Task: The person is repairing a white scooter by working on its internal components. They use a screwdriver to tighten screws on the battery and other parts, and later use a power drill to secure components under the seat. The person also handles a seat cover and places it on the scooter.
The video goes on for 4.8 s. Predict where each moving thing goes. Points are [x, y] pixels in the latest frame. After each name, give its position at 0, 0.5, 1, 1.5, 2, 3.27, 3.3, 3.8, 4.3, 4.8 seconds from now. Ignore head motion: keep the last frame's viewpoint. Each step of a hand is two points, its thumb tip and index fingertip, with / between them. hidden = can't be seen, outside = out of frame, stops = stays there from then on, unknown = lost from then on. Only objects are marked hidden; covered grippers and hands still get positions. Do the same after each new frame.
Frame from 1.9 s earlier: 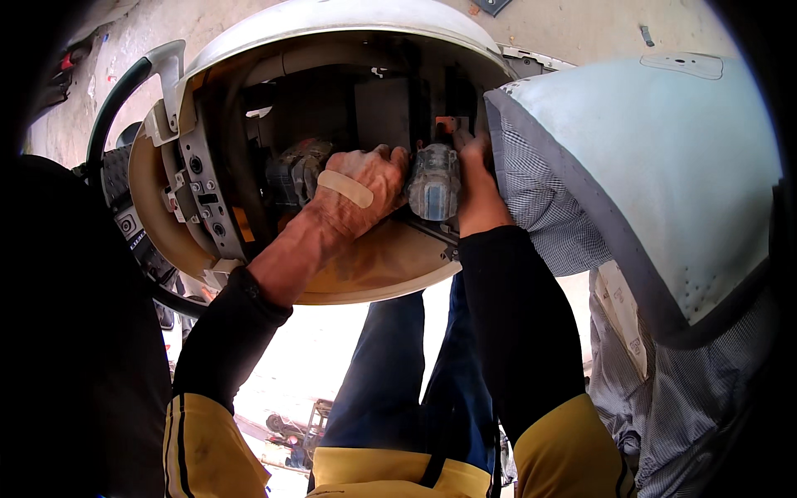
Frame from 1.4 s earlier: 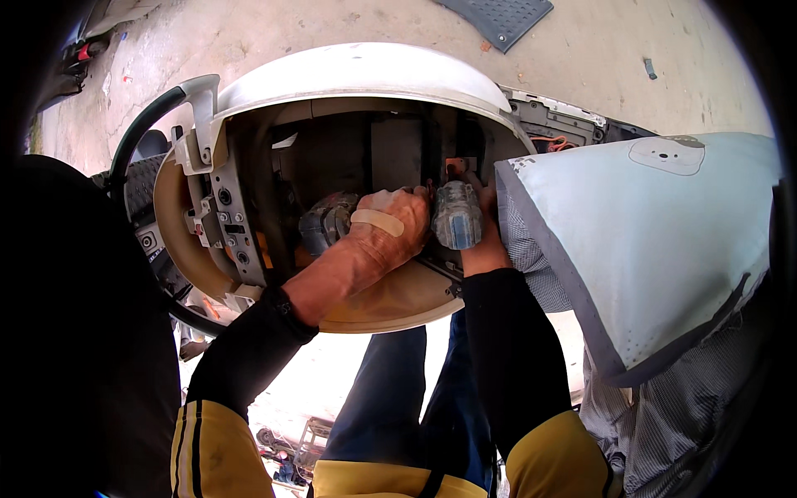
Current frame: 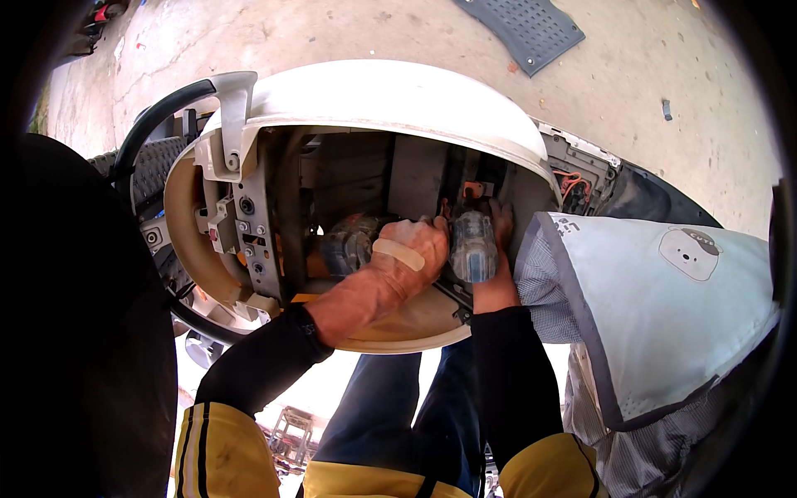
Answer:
right hand: [479, 203]/[477, 193] [468, 188]/[484, 176] [471, 184]/[467, 188] [460, 195]/[477, 190] [469, 198]/[476, 189] [462, 193]/[478, 186] [463, 194]/[479, 186] [462, 192]/[473, 184] [463, 191]/[475, 182] [466, 196]/[475, 182]

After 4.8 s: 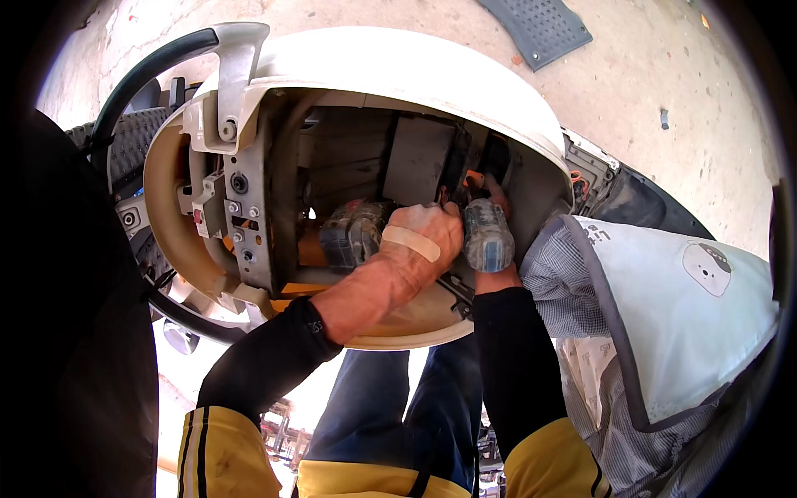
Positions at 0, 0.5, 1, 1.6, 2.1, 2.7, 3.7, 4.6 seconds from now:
grey and blue cordless power drill: [478, 235] [438, 189] [420, 241] [321, 443] [411, 370] [468, 269] hidden hidden
light blue and grey checkered quilted scooter cover: [664, 346] [664, 346] [664, 346] [685, 378] [651, 356] [618, 345] [666, 419] hidden
left hand: [441, 237]/[440, 222] [420, 216]/[417, 191] [420, 288]/[410, 245] [360, 440]/[362, 411] [416, 374]/[419, 347] [462, 266]/[479, 251] [468, 465]/[479, 459] outside
right hand: [470, 187]/[479, 174] [479, 176]/[477, 172] [464, 179]/[467, 172] [600, 319]/[652, 320] [580, 312]/[622, 296] [575, 329]/[622, 329] [499, 428]/[522, 400] outside

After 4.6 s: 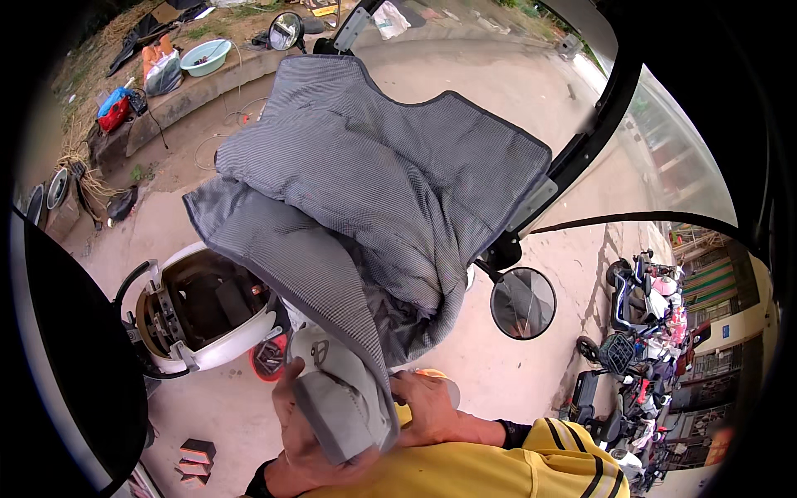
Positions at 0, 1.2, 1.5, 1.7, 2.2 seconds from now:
light blue and grey checkered quilted scooter cover: [367, 212] [408, 324] [454, 328] [512, 309] [535, 323]
right hand: [374, 430]/[378, 383] [403, 319]/[412, 312] [582, 238]/[570, 225] [551, 252]/[540, 240] [517, 297]/[545, 264]

